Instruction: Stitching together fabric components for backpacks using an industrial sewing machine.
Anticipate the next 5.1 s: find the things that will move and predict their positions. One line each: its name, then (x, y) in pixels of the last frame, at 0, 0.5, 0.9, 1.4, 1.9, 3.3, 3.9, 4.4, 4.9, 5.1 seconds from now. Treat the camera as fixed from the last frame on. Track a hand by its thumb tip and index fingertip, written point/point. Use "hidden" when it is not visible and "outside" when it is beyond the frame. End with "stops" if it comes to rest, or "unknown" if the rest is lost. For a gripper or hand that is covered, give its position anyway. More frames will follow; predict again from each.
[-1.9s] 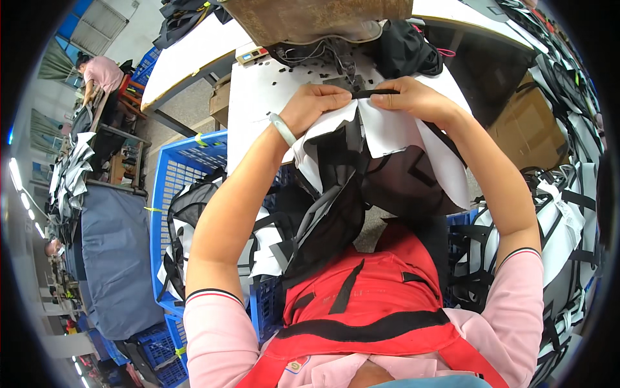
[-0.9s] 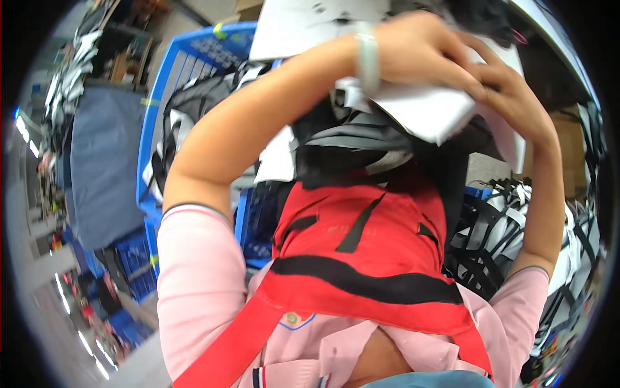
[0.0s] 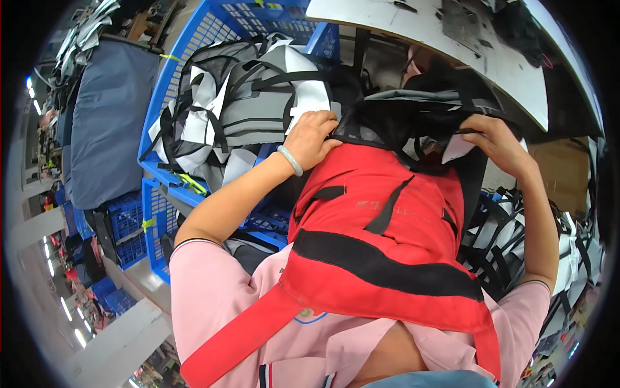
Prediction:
gray backpack panel with white edges and black straps: (426, 112) (472, 152) (498, 162) (481, 150) (509, 164) (517, 99) (547, 184) (570, 237) (522, 288) (524, 300)
gray backpack panel with white edges and black straps: (295, 102) (329, 114) (349, 80) (361, 84) (503, 113) (421, 50) (372, 95) (371, 113) (360, 98) (365, 97)
left hand: (337, 141)/(335, 124) (382, 108)/(359, 108) (416, 40)/(390, 39) (414, 46)/(408, 39) (505, 83)/(529, 72) (470, 8)/(464, 4) (409, 92)/(407, 86) (414, 116)/(414, 112) (419, 122)/(418, 117) (419, 130)/(418, 125)
right hand: (469, 138)/(467, 129) (506, 128)/(504, 119) (533, 144)/(532, 134) (483, 137)/(487, 131) (519, 151)/(520, 134) (503, 55)/(496, 45) (543, 165)/(543, 152) unknown

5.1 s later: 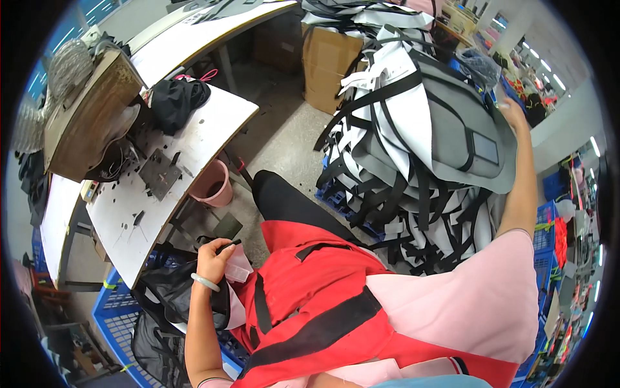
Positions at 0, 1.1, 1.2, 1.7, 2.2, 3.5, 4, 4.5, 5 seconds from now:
gray backpack panel with white edges and black straps: (441, 121) hidden hidden (397, 116) stops
gray backpack panel with white edges and black straps: (189, 291) (210, 279) (214, 273) (212, 268) (212, 281) (220, 288) (223, 288) (184, 269) (175, 275)
left hand: (232, 248)/(230, 244) (164, 278)/(154, 274) (164, 288)/(154, 290) (188, 279)/(187, 277) (241, 288)/(248, 290) (210, 302)/(204, 296) (208, 302)/(203, 294) (192, 280)/(171, 278) (181, 284)/(168, 291)
right hand: (495, 100)/(496, 91) (347, 67)/(321, 59) (303, 111)/(283, 113) (197, 267)/(187, 260) (226, 291)/(228, 283) (229, 283)/(206, 281) (225, 272)/(211, 272) (190, 250)/(162, 253) (185, 267)/(158, 265)

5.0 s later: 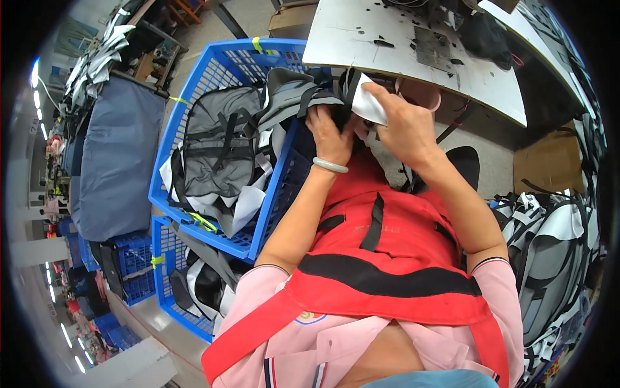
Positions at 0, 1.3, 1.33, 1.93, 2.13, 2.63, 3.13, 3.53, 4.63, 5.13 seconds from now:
gray backpack panel with white edges and black straps: (363, 107) (471, 144) (473, 144) (460, 121) (456, 114) (457, 107) (457, 106) (470, 115) (437, 134) (431, 141)
gray backpack panel with white edges and black straps: (221, 145) (351, 119) (353, 118) (393, 105) (393, 96) (392, 92) (395, 87) (375, 95) (283, 106) (302, 141)
left hand: (351, 116)/(333, 104) (445, 99)/(439, 104) (447, 97)/(441, 101) (444, 55)/(436, 55) (445, 48)/(438, 47) (442, 41)/(436, 40) (437, 32)/(435, 31) (410, 36)/(409, 35) (341, 102)/(345, 97) (358, 150)/(354, 147)
right hand: (383, 116)/(373, 85) (472, 111)/(473, 111) (473, 106)/(473, 107) (466, 58)/(460, 64) (463, 50)/(456, 56) (462, 44)/(455, 48) (458, 35)/(454, 40) (494, 46)/(482, 48) (480, 160)/(485, 163) (419, 140)/(430, 139)

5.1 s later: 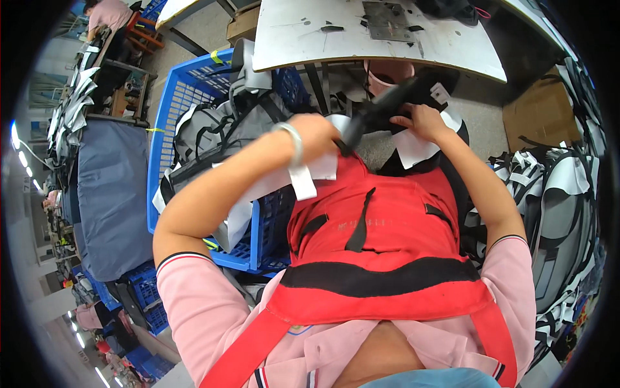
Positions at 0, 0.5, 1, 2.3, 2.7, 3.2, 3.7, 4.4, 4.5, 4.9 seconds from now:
gray backpack panel with white edges and black straps: (407, 116) (418, 143) (413, 133) (427, 101) (428, 99) (428, 102) (429, 93) (403, 116) (411, 120) (540, 158)
gray backpack panel with white edges and black straps: (276, 145) (276, 142) (312, 128) (336, 67) (336, 67) (338, 63) (336, 62) (333, 116) (325, 134) (322, 131)
left hand: (329, 144)/(325, 142) (342, 140)/(325, 140) (384, 70)/(366, 89) (386, 11)/(382, 10) (383, 7)/(381, 6) outside outside (351, 90)/(355, 85) (358, 130)/(351, 133) (375, 149)/(371, 154)
right hand: (394, 119)/(407, 114) (415, 156)/(414, 144) (404, 138)/(404, 127) (428, 23)/(448, 31) (426, 16)/(445, 27) (420, 10)/(420, 15) (427, 8)/(428, 16) (436, 108)/(438, 101) (477, 127)/(482, 121) unknown

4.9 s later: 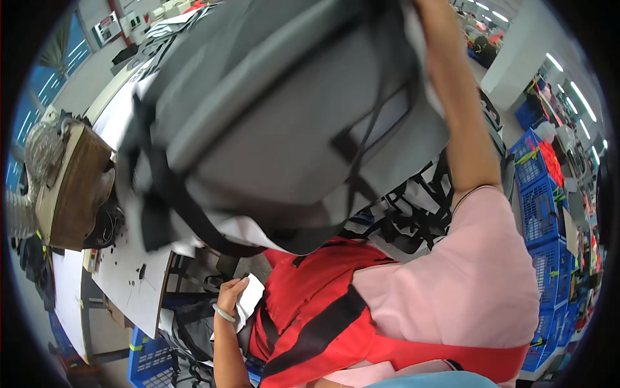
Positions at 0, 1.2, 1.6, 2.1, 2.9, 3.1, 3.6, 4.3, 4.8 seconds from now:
gray backpack panel with white edges and black straps: (281, 126) (320, 105) stops
gray backpack panel with white edges and black straps: (218, 315) (211, 313) (217, 314) (219, 320) (221, 321) (221, 325) (215, 319) (229, 315) (236, 297)
left hand: (246, 280)/(249, 284) (242, 277)/(244, 280) (243, 275)/(245, 279) (246, 273)/(247, 279) (188, 331)/(180, 331) (213, 345)/(203, 348) (222, 345)/(224, 351) (273, 274)/(271, 273) (236, 308)/(232, 302)
right hand: outside (467, 119)/(471, 103) (474, 68)/(472, 63) (438, 99)/(450, 92) (230, 262)/(221, 261) (229, 316)/(220, 313) (245, 265)/(239, 274) (240, 312)/(232, 316) (247, 295)/(235, 294)

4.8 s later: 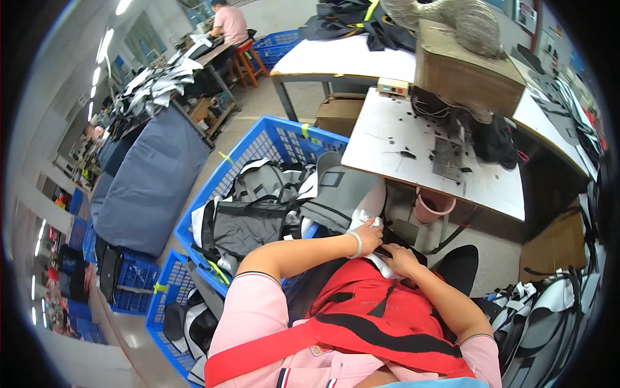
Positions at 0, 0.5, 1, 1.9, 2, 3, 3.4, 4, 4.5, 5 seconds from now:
gray backpack panel with white edges and black straps: (383, 247) (387, 261) (480, 267) (470, 217) (469, 216) (409, 248) (409, 247) (434, 260) (452, 238) (466, 241)
gray backpack panel with white edges and black straps: (250, 223) (275, 225) (394, 258) (403, 195) (403, 196) (290, 231) (278, 237) (324, 222) (368, 275) (403, 236)
left hand: (372, 247)/(377, 243) (357, 256)/(356, 250) (464, 223)/(463, 224) (452, 148)/(452, 152) (451, 148)/(452, 151) (409, 208)/(412, 198) (327, 225)/(325, 219) (334, 193)/(341, 190) (444, 288)/(441, 290) (429, 225)/(444, 222)
right hand: (385, 258)/(385, 245) (387, 263)/(385, 256) (497, 225)/(494, 222) (475, 160)/(473, 162) (475, 158)/(473, 159) (451, 254)/(448, 244) (457, 253)/(453, 244) (467, 252)/(468, 249) (458, 294)/(457, 280) (469, 262)/(472, 252)

